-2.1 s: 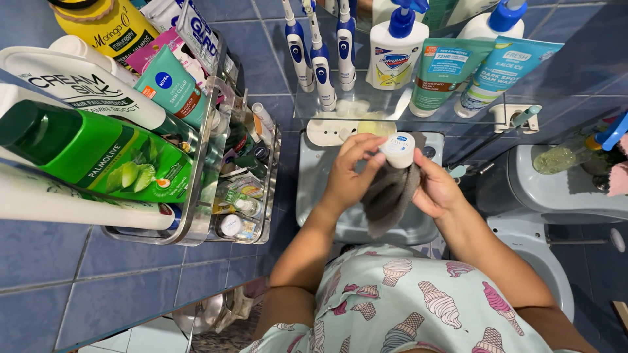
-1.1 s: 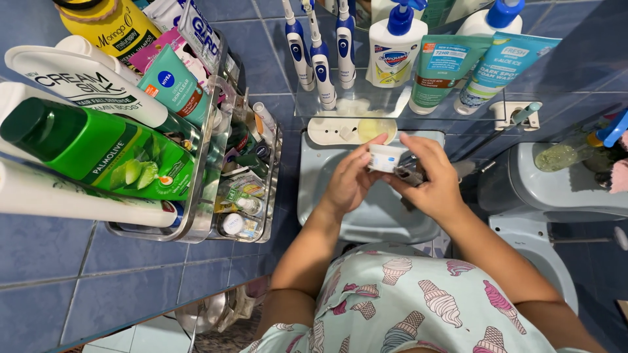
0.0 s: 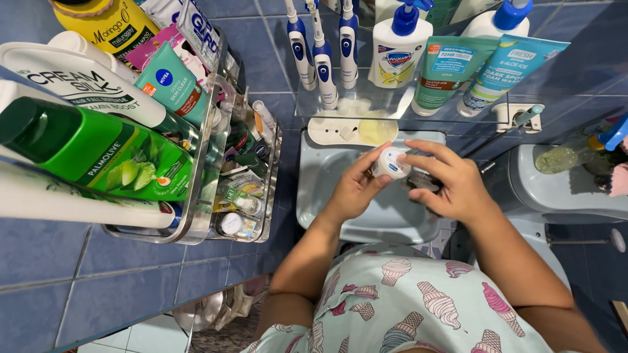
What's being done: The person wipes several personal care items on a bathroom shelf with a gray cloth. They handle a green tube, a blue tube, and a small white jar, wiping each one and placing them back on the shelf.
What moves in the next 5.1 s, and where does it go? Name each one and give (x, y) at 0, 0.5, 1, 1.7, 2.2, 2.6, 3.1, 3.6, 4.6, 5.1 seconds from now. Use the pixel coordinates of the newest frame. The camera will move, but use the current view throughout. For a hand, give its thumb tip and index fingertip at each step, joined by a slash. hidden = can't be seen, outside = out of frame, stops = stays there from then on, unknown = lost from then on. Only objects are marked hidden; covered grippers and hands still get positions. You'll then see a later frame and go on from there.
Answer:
small white jar with blue logo: (391, 165) (387, 167) (391, 171) (392, 176) (396, 176) (400, 186) (393, 181) (392, 179) (392, 174) (392, 171)
white jar lid with blue logo: (395, 163) (394, 164) (415, 152) (415, 153) (398, 152) (402, 165) (394, 160) (394, 157) (391, 151) (396, 157)
gray cloth: (422, 181) (427, 204) (419, 209) (421, 203) (424, 192) (395, 146) (388, 145) (388, 142) (386, 136) (381, 200)
left hand: (388, 179)/(388, 145) (389, 179)/(390, 148) (377, 183)/(386, 147) (381, 187)/(391, 156) (391, 192)/(392, 157) (394, 206)/(397, 174) (393, 199)/(393, 168) (396, 196)/(393, 165) (394, 190)/(391, 160) (390, 191)/(387, 158)
right hand: (404, 195)/(403, 157) (401, 179)/(389, 154) (428, 164)/(412, 143) (428, 163)/(421, 147) (421, 165)/(421, 140) (407, 160)/(412, 145) (406, 184)/(404, 172) (399, 186)/(394, 172) (402, 178)/(397, 162) (407, 167)/(403, 152)

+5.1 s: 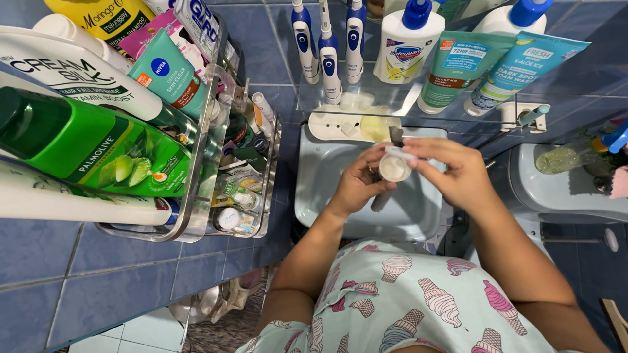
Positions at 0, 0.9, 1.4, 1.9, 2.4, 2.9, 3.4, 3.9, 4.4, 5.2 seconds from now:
small white jar with blue logo: (394, 168) (399, 168) (400, 174) (396, 162) (402, 165) (405, 178) (376, 154) (390, 167) (395, 180) hidden
white jar lid with blue logo: (399, 153) (400, 156) (400, 163) (397, 159) (403, 163) (406, 179) (376, 153) (391, 167) hidden hidden
gray cloth: (383, 196) (378, 174) (376, 174) (373, 175) (378, 188) (380, 182) (384, 191) (424, 169) (398, 175) (392, 163)
left hand: (392, 187)/(390, 154) (397, 190)/(389, 148) (392, 187)/(392, 157) (394, 181)/(387, 146) (389, 173)/(392, 161) (401, 181)/(396, 178) (365, 154)/(379, 153) (380, 167)/(377, 159) (388, 172)/(388, 167) (389, 172)/(388, 162)
right hand: (411, 164)/(407, 148) (406, 183)/(403, 153) (408, 188)/(407, 157) (411, 188)/(414, 145) (408, 171)/(402, 151) (404, 167)/(399, 167) (401, 180)/(390, 168) (435, 156)/(428, 147) (403, 162)/(405, 154) (401, 171)/(403, 153)

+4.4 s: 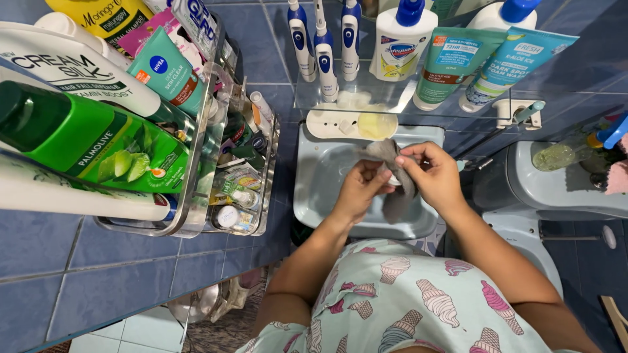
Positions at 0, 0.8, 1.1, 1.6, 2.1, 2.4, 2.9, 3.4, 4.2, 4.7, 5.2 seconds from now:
small white jar with blue logo: (391, 179) hidden hidden hidden hidden (389, 174) (392, 173) (396, 166) (393, 151) (383, 87) (383, 80)
white jar lid with blue logo: hidden hidden hidden hidden hidden hidden (394, 173) (398, 166) (394, 149) (383, 85) (384, 78)
gray cloth: (394, 175) (389, 163) (391, 163) (391, 164) (393, 165) (395, 158) (400, 166) (408, 160) (420, 158) (419, 161) (408, 152)
left hand: (385, 172)/(385, 166) (385, 171)/(385, 162) (384, 168)/(384, 158) (383, 168)/(382, 160) (384, 168)/(381, 157) (387, 172)/(385, 162) (389, 175)/(388, 162) (384, 167)/(385, 152) (398, 169)/(389, 139) (389, 109)/(360, 74) (391, 104)/(364, 72)
right hand: (399, 161)/(402, 153) (397, 170)/(399, 153) (396, 168)/(396, 149) (396, 166)/(396, 148) (395, 171)/(397, 154) (397, 162)/(394, 154) (397, 160)/(397, 162) (412, 155)/(407, 154) (422, 157)/(417, 146) (419, 154)/(412, 149) (405, 151)/(401, 150)

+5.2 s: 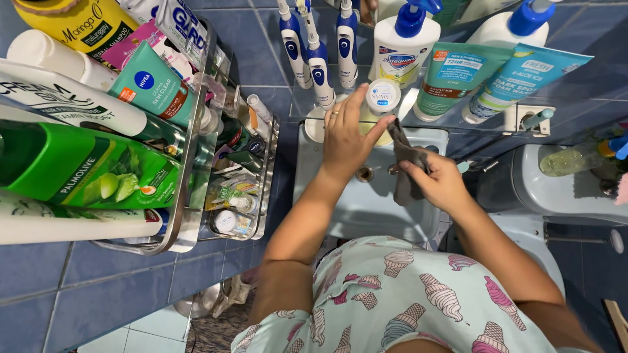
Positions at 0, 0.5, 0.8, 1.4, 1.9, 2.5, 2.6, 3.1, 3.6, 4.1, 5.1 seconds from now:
small white jar with blue logo: (383, 97) (383, 101) (383, 105) (364, 99) stops
white jar lid with blue logo: (384, 95) (384, 98) (383, 102) (365, 97) stops
gray cloth: (408, 167) (394, 163) (396, 168) (373, 172) (318, 198) (288, 212) (289, 213) (282, 209) (282, 210) (312, 170) (359, 180)
small white jar with pinkish lid: (224, 222) (224, 222) (224, 222) (224, 222) (224, 222) (217, 216) (216, 215) (212, 211) (219, 213) (284, 205) (346, 192)
left hand: (390, 120)/(363, 87) (388, 119)/(363, 90) (385, 121)/(359, 92) (374, 188)/(355, 166) (297, 204)/(292, 205) (226, 216)/(203, 204) (229, 211)/(205, 201) (232, 215)/(214, 201) (235, 217)/(214, 205) (303, 212)/(262, 188) (360, 202)/(333, 159)
right hand: (405, 166)/(400, 164) (390, 163)/(387, 160) (391, 166)/(389, 162) (376, 161)/(367, 154) (329, 193)/(323, 186) (286, 184)/(280, 187) (285, 184)/(279, 187) (279, 181)/(275, 186) (280, 185)/(276, 187) (324, 175)/(313, 168) (357, 188)/(352, 174)

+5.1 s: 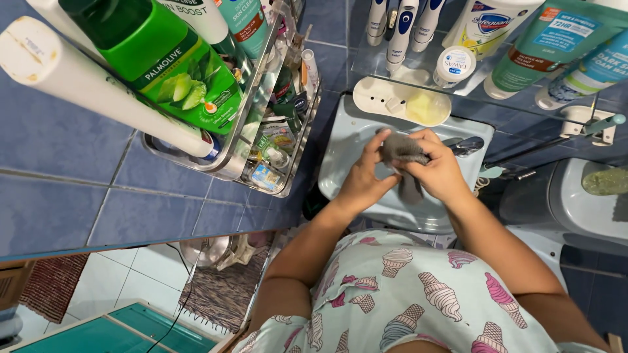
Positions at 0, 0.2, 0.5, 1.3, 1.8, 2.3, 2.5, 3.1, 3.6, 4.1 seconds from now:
gray cloth: (404, 157) (409, 156) (407, 154) (404, 156) (411, 161) (424, 147) (419, 145) (418, 145) (420, 145) (423, 143)
small white jar with pinkish lid: (391, 165) (396, 163) (397, 166) (393, 166) (393, 150) (408, 143) (403, 140) stops
left hand: (401, 178)/(384, 130) (404, 180)/(384, 133) (403, 180)/(381, 139) (399, 182)/(379, 142) (390, 162)/(384, 148) (412, 160)/(412, 132) (406, 156)/(406, 131) (403, 157)/(402, 138) (407, 157)/(407, 136) (404, 155)/(401, 126)
right hand: (401, 164)/(398, 150) (406, 157)/(403, 141) (404, 159)/(403, 145) (406, 163)/(399, 151) (428, 153)/(417, 143) (432, 140)/(431, 127) (423, 145)/(424, 131) (423, 145)/(421, 133) (425, 144)/(425, 130) (422, 150)/(430, 127)

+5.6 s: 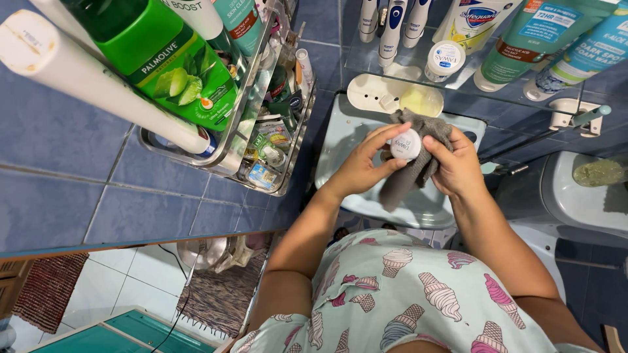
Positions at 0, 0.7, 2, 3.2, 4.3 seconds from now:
gray cloth: (418, 157) (418, 138) (417, 164) (421, 147) (426, 140)
right hand: (429, 140)/(427, 126) (415, 147)/(415, 130) (428, 134)/(421, 127) (418, 149)/(418, 132) (415, 158)/(418, 139)

